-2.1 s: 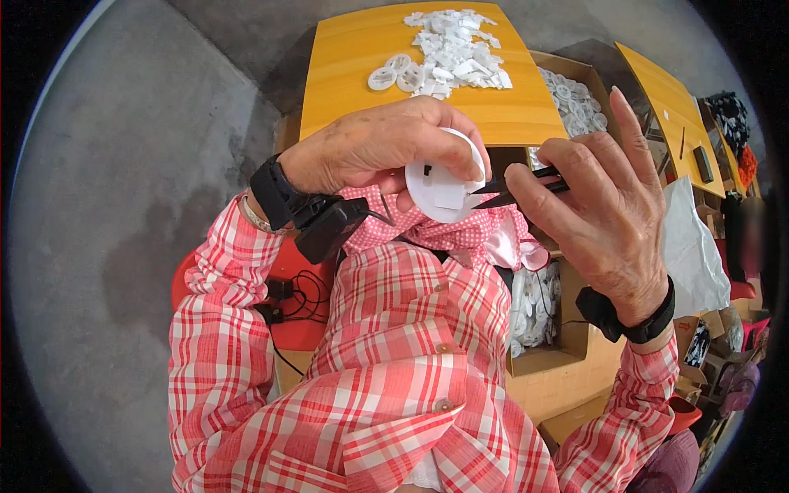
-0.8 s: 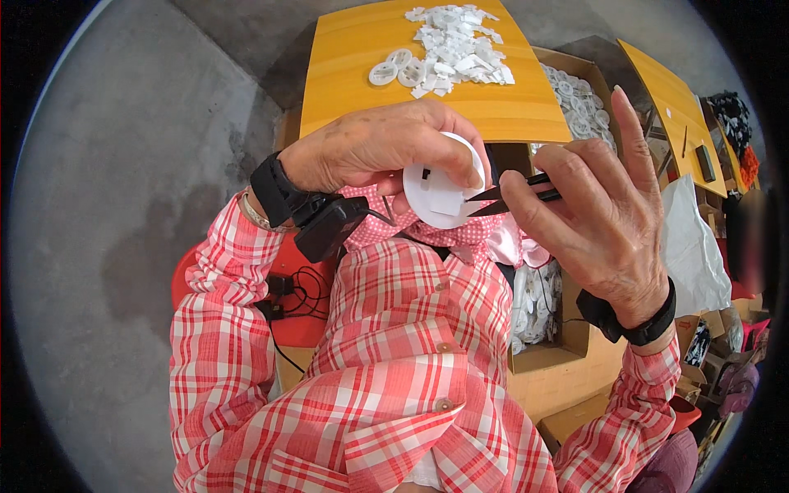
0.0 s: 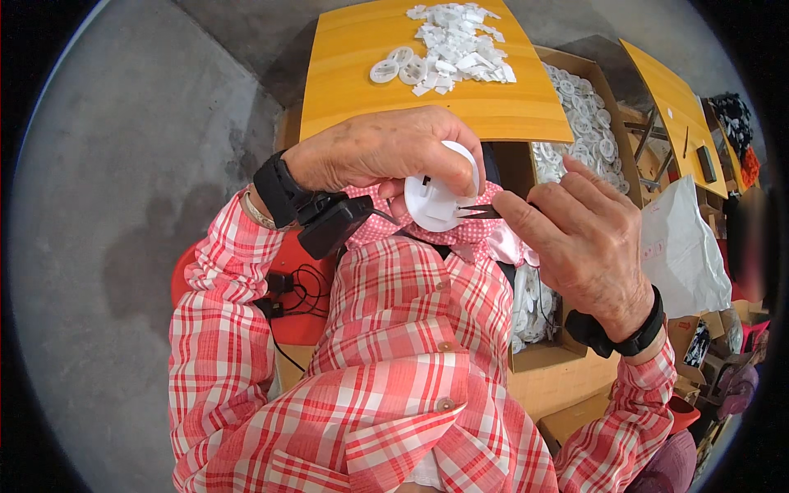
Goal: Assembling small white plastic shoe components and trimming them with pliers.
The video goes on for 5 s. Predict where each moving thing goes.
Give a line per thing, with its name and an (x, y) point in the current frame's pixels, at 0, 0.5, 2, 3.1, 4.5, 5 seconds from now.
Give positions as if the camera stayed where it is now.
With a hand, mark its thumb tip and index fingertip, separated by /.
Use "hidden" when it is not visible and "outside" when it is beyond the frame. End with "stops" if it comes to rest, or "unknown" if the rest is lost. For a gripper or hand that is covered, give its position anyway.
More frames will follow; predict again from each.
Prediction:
round white plastic disc: (441, 187) (441, 182) (448, 170) (452, 181) (449, 188) (451, 187)
black thread snips: (508, 211) (505, 225) (541, 187) (521, 175) (514, 191) (514, 194)
left hand: (465, 184)/(469, 185) (472, 183)/(469, 184) (467, 161)/(482, 166) (478, 166)/(489, 174) (441, 196)/(475, 187) (475, 187)/(476, 182)
right hand: (538, 230)/(510, 201) (503, 239)/(503, 230) (532, 201)/(542, 183) (536, 186)/(539, 164) (534, 210)/(517, 190) (532, 210)/(525, 192)

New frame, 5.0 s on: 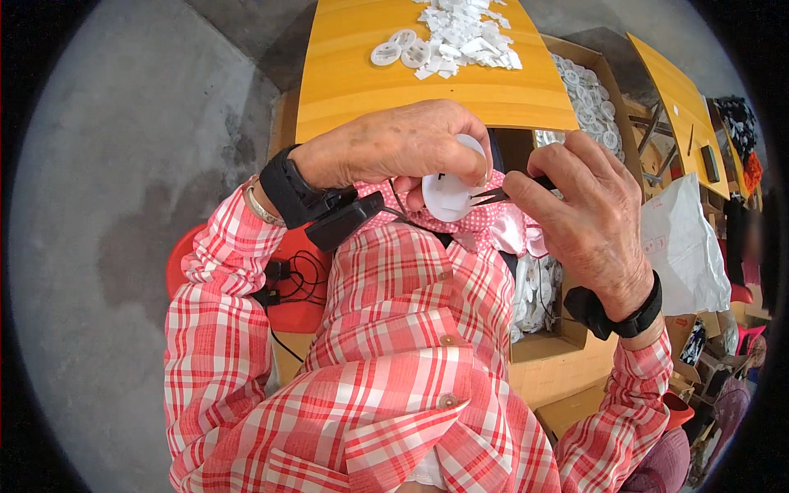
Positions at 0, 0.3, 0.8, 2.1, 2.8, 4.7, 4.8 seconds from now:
round white plastic disc: (452, 180) (451, 140) (446, 154) (452, 158) stops
black thread snips: (518, 190) (533, 193) (525, 201) (518, 197) (531, 181) (524, 202) (524, 205)
left hand: (477, 181)/(478, 174) (477, 136)/(478, 127) (465, 139)/(464, 119) (467, 146)/(464, 115) (475, 150)/(479, 129) (472, 149)/(475, 117) (472, 153)/(476, 118)
right hand: (535, 207)/(529, 189) (535, 203)/(540, 188) (512, 203)/(517, 179) (501, 200)/(508, 177) (548, 168)/(514, 149) (514, 194)/(497, 202) (514, 190)/(495, 208)

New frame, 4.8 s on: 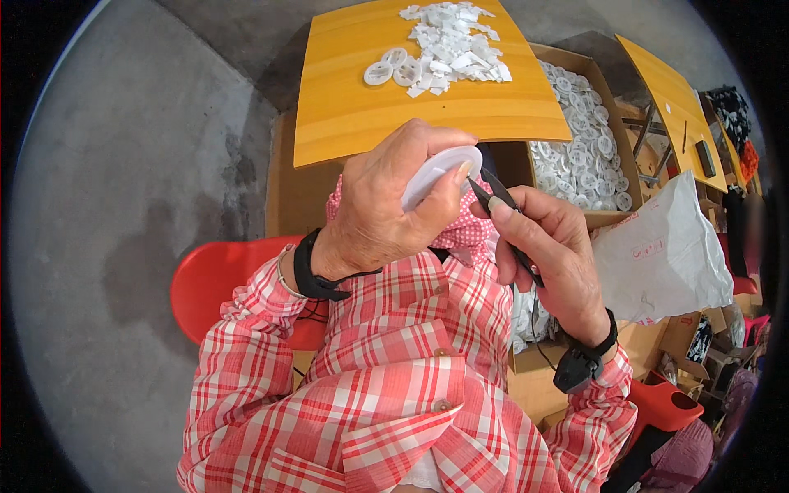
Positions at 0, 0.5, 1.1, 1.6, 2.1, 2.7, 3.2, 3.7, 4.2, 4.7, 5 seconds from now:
black thread snips: (509, 221) (505, 204) (521, 213) (501, 224) (501, 229) (502, 225) (502, 228) (502, 215) (507, 221) (507, 215) (500, 215)
left hand: (457, 174)/(459, 141) (452, 169)/(454, 139) (449, 159)/(446, 127) (450, 163)/(446, 131) (452, 173)/(450, 137) (452, 172)/(448, 137) (453, 186)/(454, 149) (451, 182)/(453, 149) (443, 173)/(439, 136) (444, 179)/(443, 142) (441, 181)/(440, 144)
right hand: (499, 207)/(482, 224) (519, 212)/(499, 184) (509, 221)/(502, 208) (491, 215)/(471, 198) (493, 215)/(469, 200) (495, 214)/(471, 199) (494, 216)/(465, 208) (515, 212)/(485, 181) (482, 242)/(495, 192) (487, 226)/(499, 199) (488, 219)/(500, 189)

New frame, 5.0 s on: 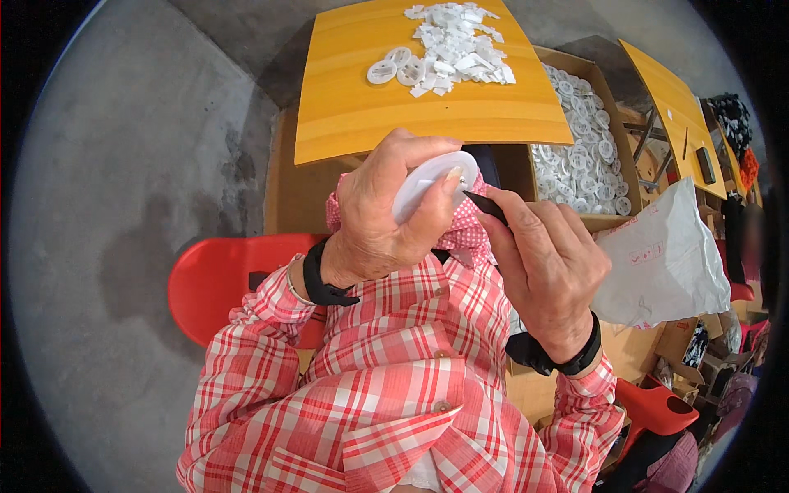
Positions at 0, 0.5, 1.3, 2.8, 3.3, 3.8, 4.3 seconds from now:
round white plastic disc: (435, 187) (435, 186) (437, 187) (442, 186) (423, 168) (435, 183) (444, 200)
black thread snips: (503, 217) (501, 207) (501, 207) hidden (520, 204) (499, 201) (497, 200)
left hand: (446, 181)/(445, 144) (447, 179)/(447, 141) (449, 182)/(449, 144) (458, 188)/(461, 173) (439, 156)/(438, 130) (442, 176)/(437, 142) (449, 199)/(455, 166)
right hand: (491, 220)/(504, 190) (492, 213)/(508, 181) (491, 214)/(507, 181) (509, 208)/(485, 184) (497, 214)/(508, 186) (472, 201)/(483, 186) (468, 202)/(474, 193)

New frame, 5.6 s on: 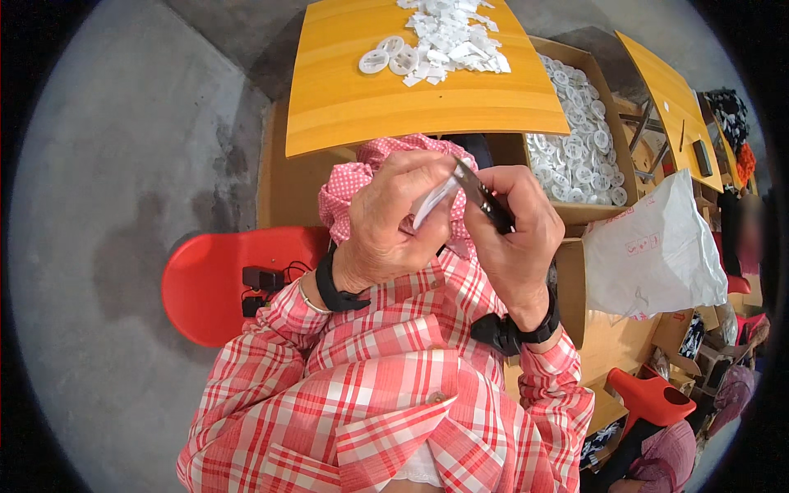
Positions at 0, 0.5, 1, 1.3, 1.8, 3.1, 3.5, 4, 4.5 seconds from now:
round white plastic disc: (436, 197) (423, 182) (422, 198) (421, 199) (424, 192) (424, 178) stops
black thread snips: (486, 200) (512, 182) (506, 198) (495, 205) (498, 200) (493, 195) (493, 192) (511, 180) (500, 213)
left hand: (440, 200)/(446, 165) (436, 183)/(431, 138) (436, 193)/(452, 159) (439, 192)/(455, 163) (439, 187)/(453, 159) (439, 151)/(449, 136) (437, 157)/(453, 147) (438, 163)/(448, 142) (439, 166)/(446, 139)
right hand: (476, 197)/(481, 181) (497, 189)/(496, 180) (502, 210)/(506, 195) (495, 219)/(497, 201) (495, 214)/(500, 201) (489, 208)/(487, 191) (512, 196)/(480, 170) (519, 195)/(502, 169) (483, 218)/(474, 218)

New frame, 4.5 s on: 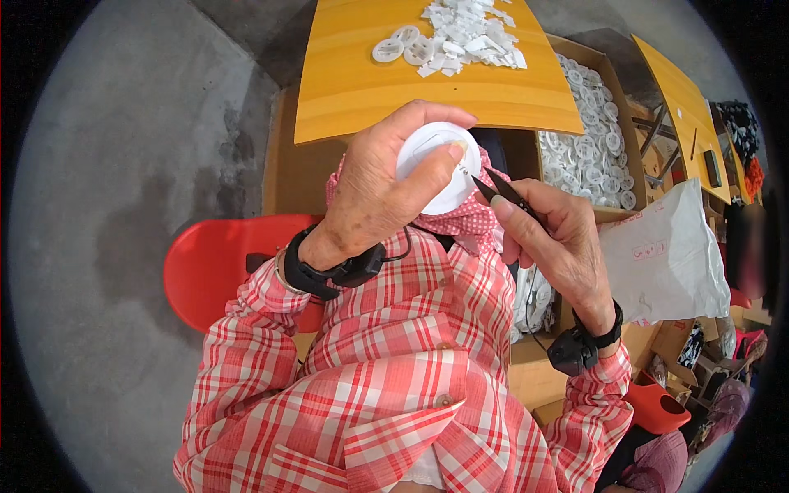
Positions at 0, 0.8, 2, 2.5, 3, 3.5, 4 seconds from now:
round white plastic disc: (439, 168) (439, 170) (444, 154) (448, 160) (445, 155) (462, 144) (454, 147)
black thread snips: (515, 206) (511, 205) (513, 183) (525, 180) (537, 169) (544, 178) (527, 194)
left hand: (457, 153)/(464, 126) (456, 156)/(465, 125) (456, 139)/(462, 100) (464, 148)/(472, 112) (457, 143)/(464, 110) (463, 153)/(459, 91) (461, 155)/(460, 100)
right hand: (498, 209)/(488, 209) (496, 208)/(486, 210) (525, 189)/(502, 151) (543, 178)/(515, 149) (538, 186)/(530, 157) (504, 168)/(508, 159) (505, 181)/(501, 168)

